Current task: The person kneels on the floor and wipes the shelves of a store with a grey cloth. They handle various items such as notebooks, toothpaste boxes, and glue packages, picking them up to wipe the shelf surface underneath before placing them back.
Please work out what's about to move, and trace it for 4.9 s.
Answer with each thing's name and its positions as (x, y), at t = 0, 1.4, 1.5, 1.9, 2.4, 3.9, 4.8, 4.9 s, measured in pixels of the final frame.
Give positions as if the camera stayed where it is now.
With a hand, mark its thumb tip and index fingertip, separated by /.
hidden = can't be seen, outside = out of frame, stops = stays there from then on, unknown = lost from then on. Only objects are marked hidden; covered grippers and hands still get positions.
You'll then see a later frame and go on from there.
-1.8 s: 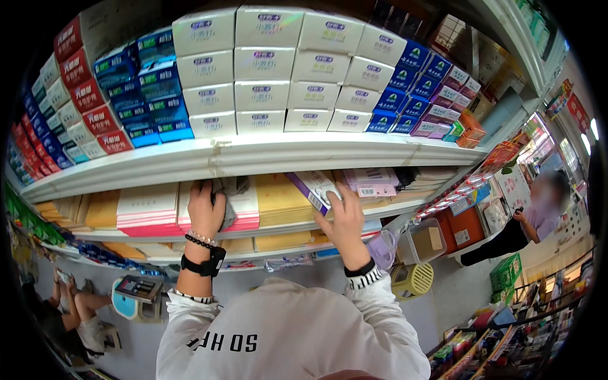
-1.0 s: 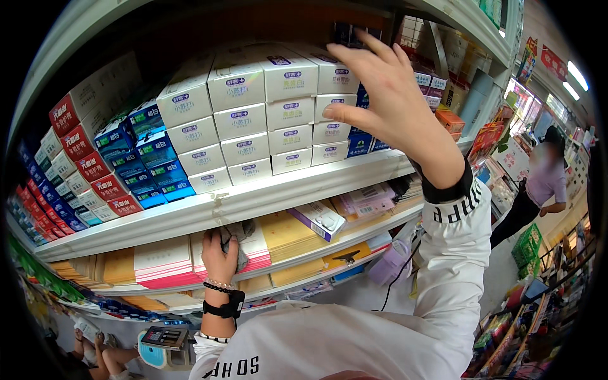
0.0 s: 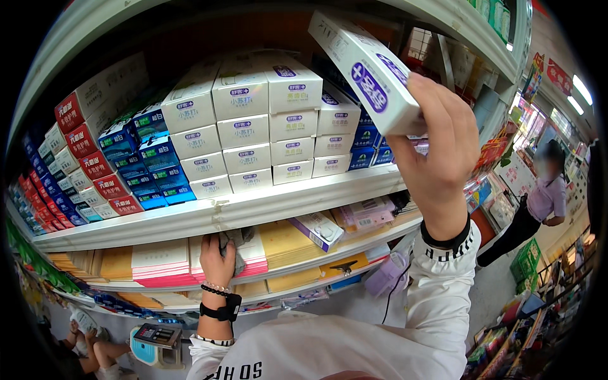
white and purple toothpaste box: (369, 74) (298, 279) (296, 278) (294, 277) (295, 281) (317, 266) stops
left hand: (229, 243)/(219, 233) (252, 281)/(253, 251) (241, 278)/(254, 255) (227, 270)/(253, 259) (262, 299)/(253, 266) (293, 311)/(278, 256) (298, 307)/(292, 268) (298, 307)/(292, 268)
right hand: (397, 123)/(413, 88) (353, 260)/(333, 260) (353, 255)/(328, 265) (352, 253)/(327, 266) (345, 285)/(344, 253) (313, 292)/(316, 255) (313, 286)/(315, 256) (313, 286)/(314, 256)

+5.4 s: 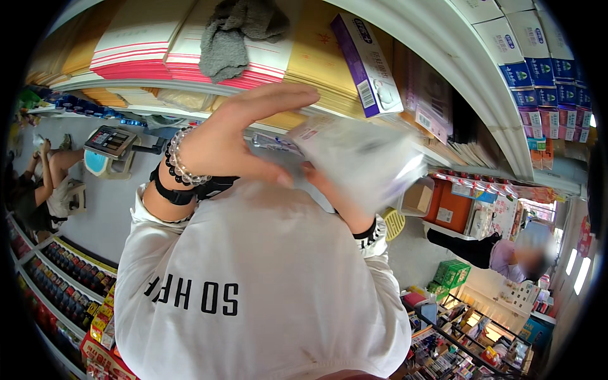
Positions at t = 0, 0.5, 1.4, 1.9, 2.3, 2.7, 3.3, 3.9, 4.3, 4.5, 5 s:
white and purple toothpaste box: (356, 160) (297, 146) (308, 114) (289, 125) (293, 154) (355, 91) (341, 70) (332, 51) stops
grey cloth: (237, 36) (237, 36) (237, 36) (237, 36) (237, 36) (237, 36) (246, 26) (244, 30) (242, 31) (244, 30) (238, 31)
left hand: (285, 179)/(315, 96) (227, 178)/(260, 119) (248, 142)/(240, 40) (277, 114)/(306, 84) (277, 142)/(302, 120) (247, 43)/(259, 24) (255, 43)/(258, 29) (253, 46)/(255, 35) (250, 48)/(251, 39) (249, 49)/(250, 40) (245, 48)/(245, 39)
right hand: (308, 164)/(325, 132) (313, 154)/(343, 138) (324, 166)/(365, 162) (307, 161)/(367, 133) (333, 149)/(389, 121) (357, 137)/(421, 147) (338, 100)/(383, 90) unknown

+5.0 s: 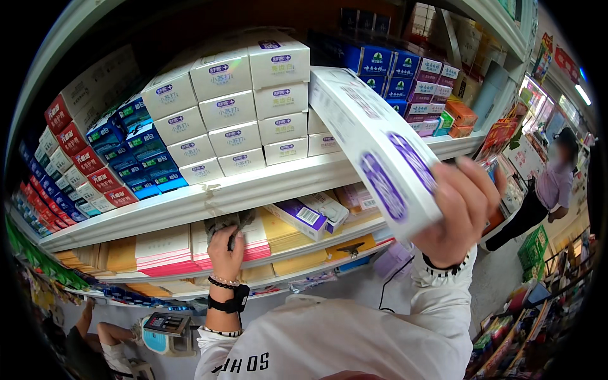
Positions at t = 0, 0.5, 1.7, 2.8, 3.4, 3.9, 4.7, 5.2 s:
white and purple toothpaste box: (375, 147) (377, 243) (373, 257) (345, 266) (349, 267) (348, 263) (353, 269) (354, 269)
left hand: (238, 235)/(235, 229) (289, 264)/(268, 228) (359, 305)/(343, 251) (308, 267)/(280, 242) (318, 279)/(280, 240) (326, 284)/(284, 249) (334, 293)/(282, 242) (323, 286)/(293, 249)
right hand: (419, 197)/(433, 182) (426, 254)/(440, 229) (376, 259)/(390, 210) (380, 278)/(379, 249) (385, 271)/(388, 241) (382, 269)/(383, 230) (377, 271)/(407, 247) (396, 253)/(389, 232)

